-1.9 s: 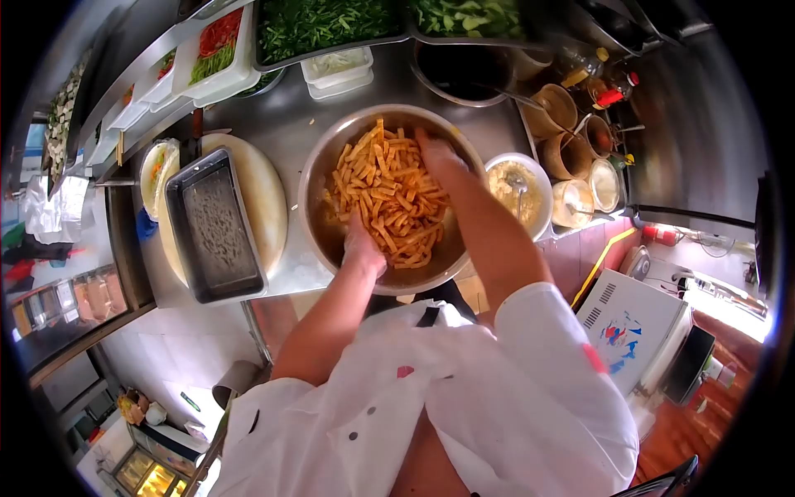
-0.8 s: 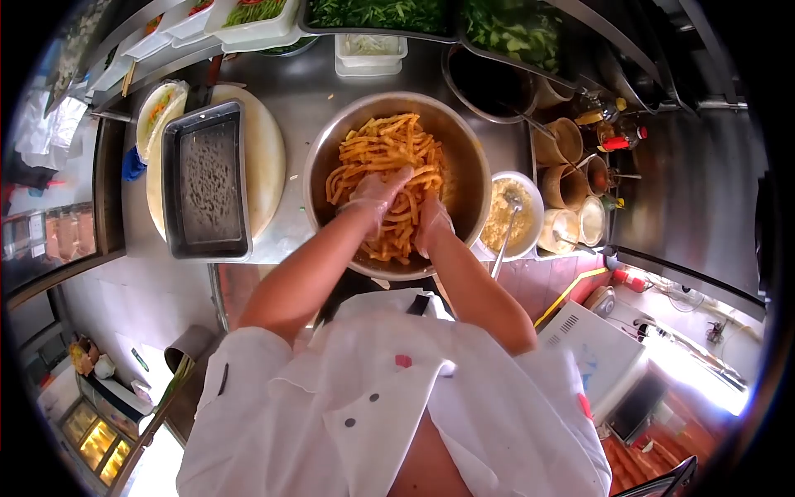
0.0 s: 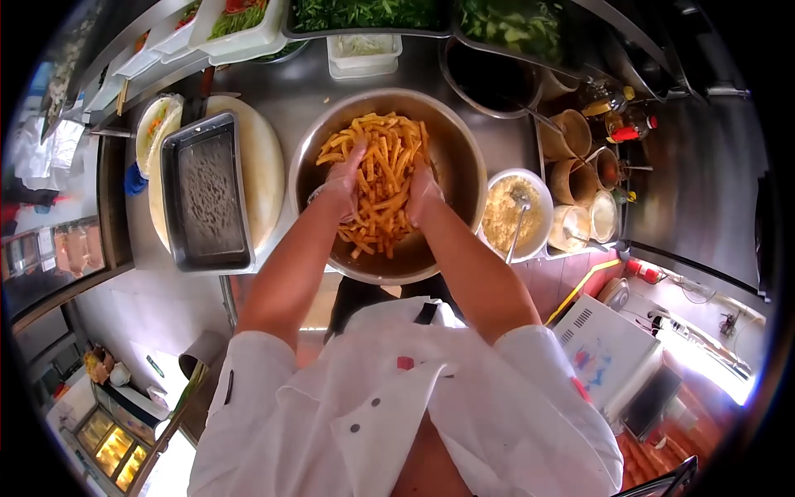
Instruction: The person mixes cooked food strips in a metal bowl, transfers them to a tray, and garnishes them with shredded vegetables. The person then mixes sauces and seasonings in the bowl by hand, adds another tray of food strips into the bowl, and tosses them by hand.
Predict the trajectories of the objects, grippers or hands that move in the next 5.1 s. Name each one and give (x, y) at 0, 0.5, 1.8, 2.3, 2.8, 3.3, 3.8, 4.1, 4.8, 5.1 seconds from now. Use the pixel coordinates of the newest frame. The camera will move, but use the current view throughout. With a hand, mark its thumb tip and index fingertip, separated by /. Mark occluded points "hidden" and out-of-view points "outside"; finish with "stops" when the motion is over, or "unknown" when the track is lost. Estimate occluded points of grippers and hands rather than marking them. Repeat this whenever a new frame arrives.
large stainless steel mixing bowl: (389, 185) (385, 181) (392, 181) (391, 180) (389, 167) (380, 166) (382, 165) (384, 165) (384, 169) (384, 176)
pile of orange seasoned food strips: (376, 181) (380, 183) (389, 180) (392, 182) (386, 167) (380, 162) (385, 166) (382, 166) (386, 179) (385, 181)
left hand: (367, 140)/(360, 161) (333, 186)/(344, 187) (384, 171)/(390, 180) (370, 185)/(368, 193) (362, 157)/(364, 158) (350, 129)/(359, 145) (354, 117)/(338, 125) (369, 106)/(353, 116) (349, 135)/(342, 146) (383, 124)/(387, 139)
right hand: (417, 153)/(395, 162) (396, 149)/(421, 135) (420, 171)/(401, 177) (446, 180)/(425, 191) (420, 165)/(402, 175) (423, 126)/(417, 137) (427, 109)/(433, 127) (416, 113)/(413, 132) (442, 151)/(435, 154) (416, 140)/(398, 153)

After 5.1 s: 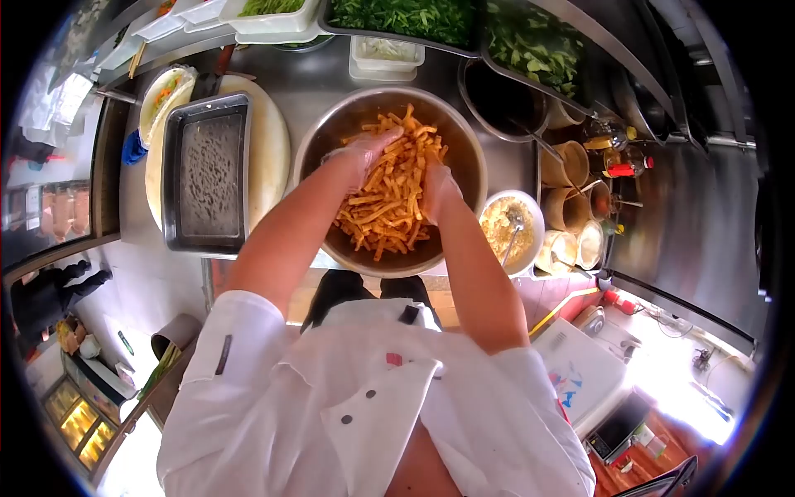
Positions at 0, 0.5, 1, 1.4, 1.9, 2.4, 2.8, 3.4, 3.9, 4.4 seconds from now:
large stainless steel mixing bowl: (391, 181) (394, 181) (399, 187) (402, 187) (406, 189) (408, 197) (403, 205) (408, 208) (410, 206) (404, 204)
pile of orange seasoned food strips: (391, 186) (395, 181) (401, 187) (401, 193) (406, 197) (406, 208) (403, 210) (411, 211) (408, 206) (409, 203)
left hand: (400, 130)/(398, 145) (367, 141)/(348, 153) (399, 128)/(370, 126) (397, 145)/(381, 135) (415, 135)/(410, 134) (423, 152)/(411, 144) (409, 176)/(381, 174) (375, 181)/(370, 181) (409, 176)/(401, 185) (374, 199)/(365, 205)
right hand: (427, 151)/(406, 161) (439, 138)/(438, 149) (433, 169)/(441, 152) (445, 193)/(452, 166) (439, 155)/(447, 157) (440, 173)/(439, 148) (447, 177)/(435, 186) (475, 212)/(462, 225) (451, 197)/(431, 204) (453, 215)/(432, 220)

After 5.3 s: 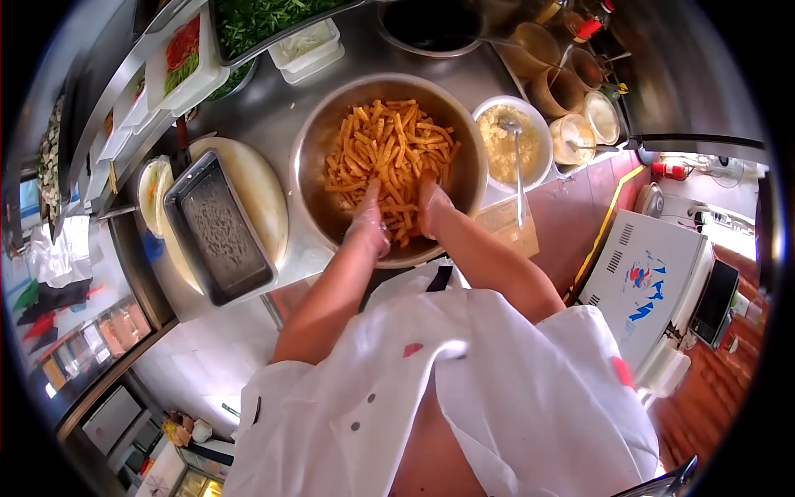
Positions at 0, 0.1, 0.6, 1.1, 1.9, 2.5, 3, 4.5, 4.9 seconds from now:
large stainless steel mixing bowl: (389, 170) (390, 170) (386, 168) (380, 156) (380, 153) (384, 153) (383, 151) (381, 156) (384, 158)
pile of orange seasoned food strips: (390, 163) (391, 163) (383, 163) (378, 153) (380, 150) (385, 148) (380, 150) (381, 165) (391, 160)
left hand: (374, 177)/(388, 184) (381, 170)/(396, 177) (333, 176)/(348, 174) (345, 121)/(365, 138) (361, 135)/(386, 150) (335, 141)/(334, 152) (347, 128)/(341, 139) (367, 113)/(354, 105) (375, 98)/(368, 107)
right hand: (415, 173)/(409, 182) (412, 175)/(408, 181) (418, 122)/(431, 117) (412, 133)/(397, 139) (413, 138)/(393, 149) (431, 117)/(438, 120) (433, 147)/(436, 113) (427, 133)/(410, 95) (400, 92)/(393, 115)

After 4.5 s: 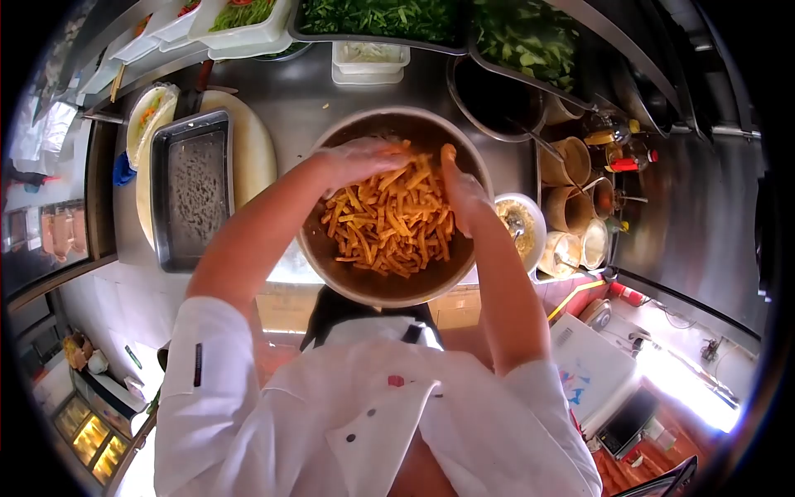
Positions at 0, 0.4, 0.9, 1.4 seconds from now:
left hand: (407, 165)/(392, 143) (418, 150)/(401, 149) (407, 159)/(395, 154) (411, 182)/(386, 178)
right hand: (446, 204)/(447, 159) (439, 152)/(418, 166) (441, 193)/(437, 196) (441, 189)/(418, 194)

